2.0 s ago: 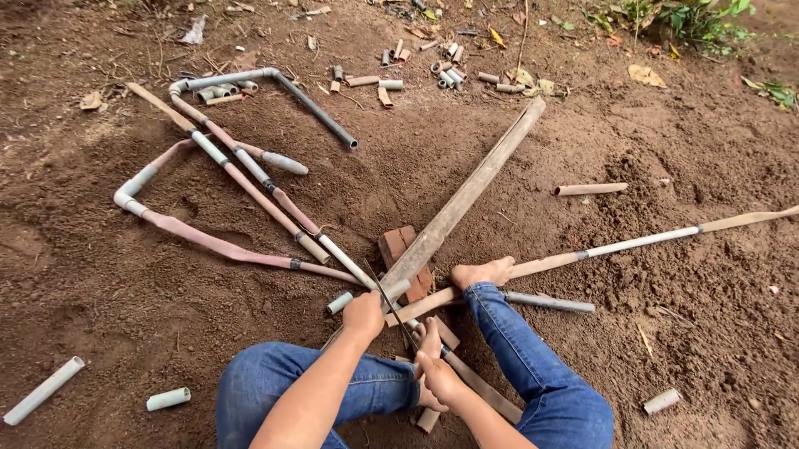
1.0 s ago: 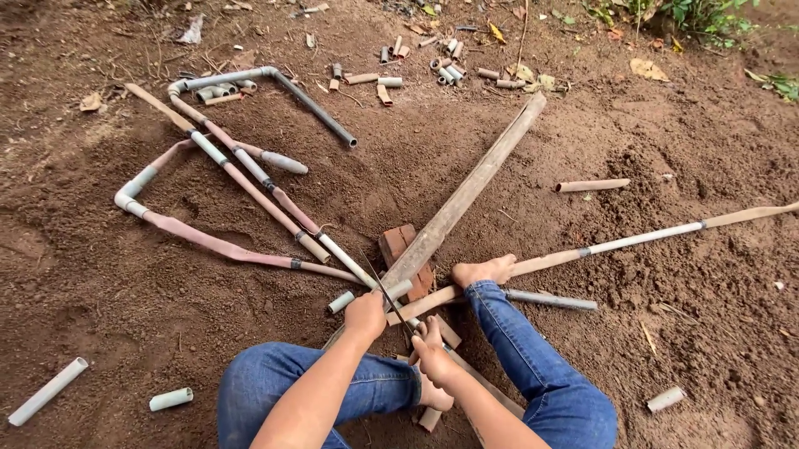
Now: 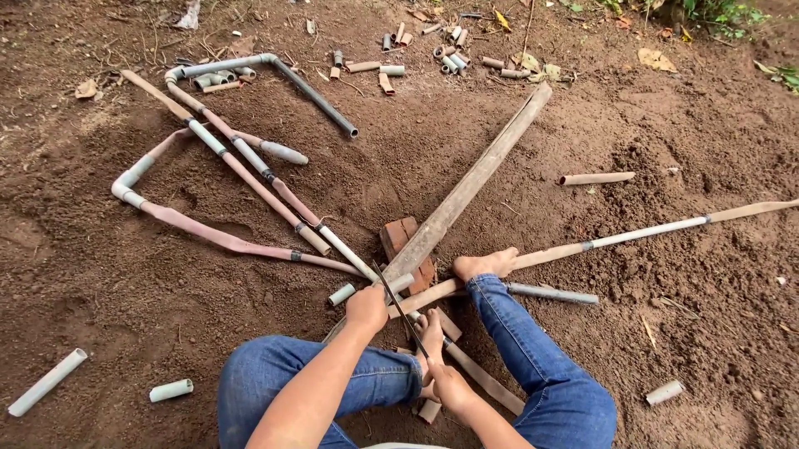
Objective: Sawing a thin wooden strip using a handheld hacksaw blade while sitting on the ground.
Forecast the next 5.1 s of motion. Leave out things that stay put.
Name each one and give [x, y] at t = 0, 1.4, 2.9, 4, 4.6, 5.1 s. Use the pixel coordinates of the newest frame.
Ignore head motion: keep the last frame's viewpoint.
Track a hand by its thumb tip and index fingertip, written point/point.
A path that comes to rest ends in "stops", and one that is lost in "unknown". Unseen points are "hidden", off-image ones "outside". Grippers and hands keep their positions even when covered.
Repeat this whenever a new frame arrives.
thin dark hacksaw blade: [402, 314] [397, 297] stops
right hand: [496, 254]/[510, 252] [470, 261]/[506, 253] [428, 350]/[424, 380] [420, 337]/[435, 308] [420, 338]/[436, 307] [426, 344]/[434, 334]

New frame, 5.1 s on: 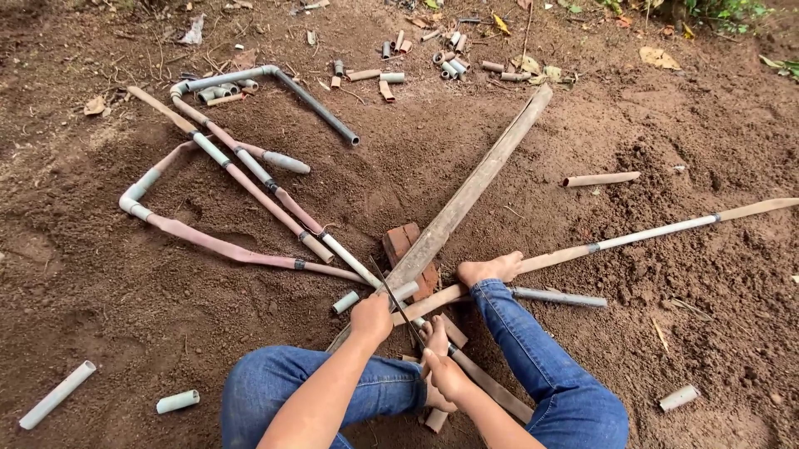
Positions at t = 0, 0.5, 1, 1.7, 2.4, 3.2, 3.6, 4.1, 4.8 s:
thin dark hacksaw blade: [399, 307] [407, 326] [407, 323] [406, 327] [408, 328] [401, 310] [410, 327] [402, 316] [407, 315]
right hand: [430, 351]/[438, 341] [494, 258]/[516, 257] [495, 257]/[510, 255] [468, 272]/[507, 262] [474, 273]/[512, 262] [461, 301]/[486, 303] [473, 269]/[512, 258] [472, 273]/[510, 262] [433, 361]/[430, 391]

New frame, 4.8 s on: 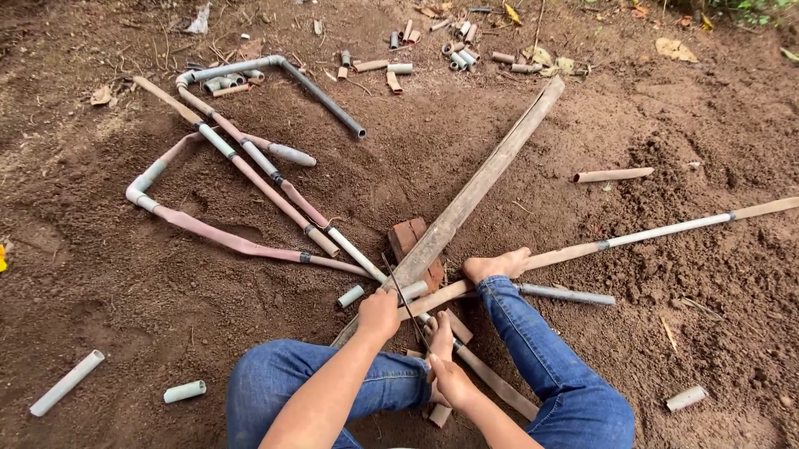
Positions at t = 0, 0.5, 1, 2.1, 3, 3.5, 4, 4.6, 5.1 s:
thin dark hacksaw blade: [408, 309] [406, 301] [404, 292] [456, 331] [425, 308] [415, 323] [407, 312] [401, 306] [409, 301]
left hand: [390, 308]/[389, 303] [387, 301]/[387, 298] [397, 304]/[389, 296] [400, 305]/[393, 286] [395, 304]/[390, 288] [392, 305]/[386, 296] [388, 301]/[381, 291] [389, 307]/[383, 299] [394, 307]/[395, 300]
right hand: [434, 356]/[430, 385] [431, 345]/[428, 374] [435, 344]/[428, 372] [466, 394]/[468, 412] [455, 380]/[455, 353] [443, 388]/[438, 353] [441, 387]/[435, 352] [429, 388]/[424, 348] [437, 388]/[435, 340]

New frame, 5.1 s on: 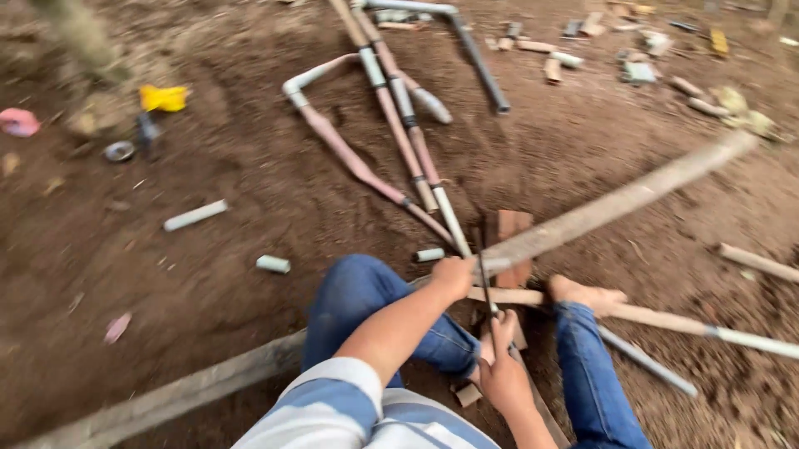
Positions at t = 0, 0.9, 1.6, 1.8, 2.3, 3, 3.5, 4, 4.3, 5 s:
thin dark hacksaw blade: [484, 277] [489, 287] [478, 274] [477, 287] [473, 285] [477, 294] [472, 278] [473, 279] [476, 300] [477, 293]
right hand: [482, 366]/[496, 323] [486, 366]/[504, 321] [474, 357]/[492, 312] [471, 375]/[490, 330] [470, 363]/[488, 320] [473, 379]/[492, 334] [470, 361]/[487, 318] [470, 364]/[487, 321] [472, 386]/[492, 341] [473, 382]/[491, 334]

